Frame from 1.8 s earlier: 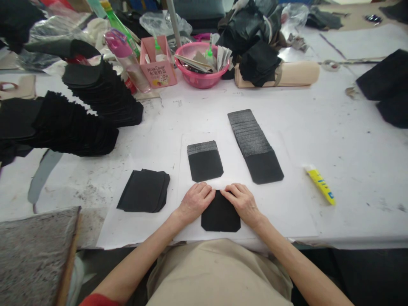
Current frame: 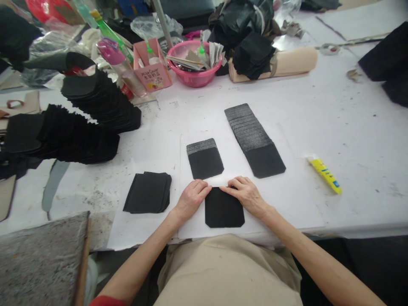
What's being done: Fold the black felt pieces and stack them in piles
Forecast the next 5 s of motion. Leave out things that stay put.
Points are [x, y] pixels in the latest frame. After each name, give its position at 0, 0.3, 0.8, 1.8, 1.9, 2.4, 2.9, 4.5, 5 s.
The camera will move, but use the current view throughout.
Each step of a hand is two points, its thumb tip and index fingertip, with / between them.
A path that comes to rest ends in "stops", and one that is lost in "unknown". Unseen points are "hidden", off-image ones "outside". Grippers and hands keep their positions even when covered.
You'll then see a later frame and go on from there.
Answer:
black felt piece with clipped corners: [224, 207] [224, 208] [224, 208] [225, 208] [225, 208] [226, 209] [226, 210] [232, 199] [230, 205]
left hand: [209, 192]/[212, 189] [207, 193]/[212, 189] [206, 195]/[212, 189] [207, 196]/[215, 189] [208, 195]/[215, 188] [215, 195]/[223, 189] [216, 195]/[229, 188] unknown
right hand: [229, 191]/[221, 188] [229, 191]/[220, 188] [229, 191]/[221, 188] [236, 190]/[230, 188] [236, 190]/[230, 188] [240, 190]/[233, 188] [243, 191]/[235, 187] [235, 192]/[242, 192] [242, 192]/[239, 191]

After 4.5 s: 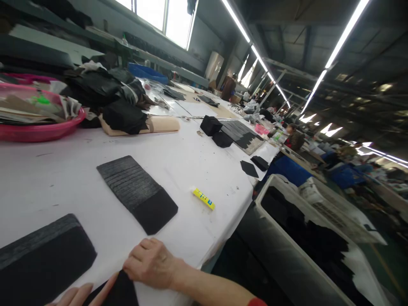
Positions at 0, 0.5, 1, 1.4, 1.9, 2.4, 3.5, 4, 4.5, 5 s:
black felt piece with clipped corners: [118, 293] outside outside outside outside outside outside outside outside outside
right hand: [123, 275]/[134, 267] [133, 267]/[129, 269] [130, 272]/[125, 270] [122, 274]/[106, 277] outside outside outside [74, 305]/outside outside outside

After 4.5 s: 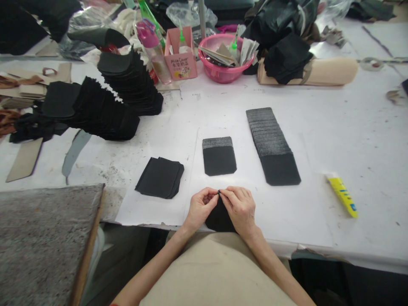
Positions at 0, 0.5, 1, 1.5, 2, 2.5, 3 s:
right hand: [224, 195]/[221, 192] [227, 194]/[225, 195] [225, 196]/[221, 190] [224, 195]/[224, 197] [223, 196]/[223, 198] [227, 198]/[225, 201] [240, 198]/[240, 203]

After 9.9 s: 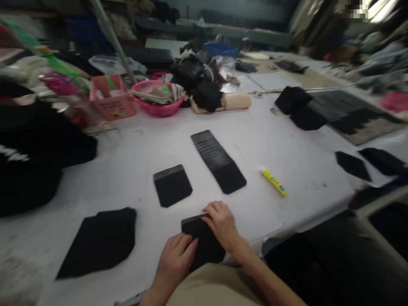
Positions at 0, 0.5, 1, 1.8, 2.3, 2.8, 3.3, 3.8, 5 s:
left hand: [190, 247]/[197, 244] [188, 235]/[191, 230] [188, 226]/[190, 223] [187, 229]/[192, 224] [186, 229]/[191, 220] [183, 229]/[189, 223] [181, 230]/[186, 226] [178, 235]/[185, 225] [186, 232]/[199, 221]
right hand: [203, 216]/[203, 215] [198, 217]/[199, 218] [200, 219]/[197, 219] [204, 222]/[196, 221] [204, 222]/[197, 221] [204, 223]/[197, 221] [204, 222]/[197, 221] [204, 221]/[196, 221] [213, 219]/[206, 219]

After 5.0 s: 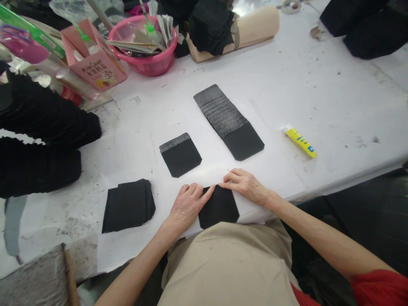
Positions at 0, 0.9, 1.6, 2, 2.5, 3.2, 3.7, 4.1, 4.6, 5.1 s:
black felt piece with clipped corners: [219, 207] [219, 206] [219, 206] [219, 206] [219, 207] [217, 206] [216, 206] [213, 207] [209, 209] [132, 203]
left hand: [201, 197]/[213, 187] [202, 196]/[219, 185] [206, 195]/[218, 185] [209, 195]/[221, 184] [210, 194]/[222, 184] [196, 200]/[202, 191] [189, 202]/[195, 195] [187, 201]/[193, 196] [199, 196]/[200, 195] [107, 212]/[113, 206]
right hand: [227, 185]/[220, 185] [242, 180]/[234, 177] [238, 182]/[228, 180] [235, 186]/[224, 183] [234, 186]/[226, 182] [236, 186]/[224, 183] [237, 186]/[225, 184] [218, 186]/[217, 183] [214, 188]/[215, 189] [197, 178]/[196, 176]

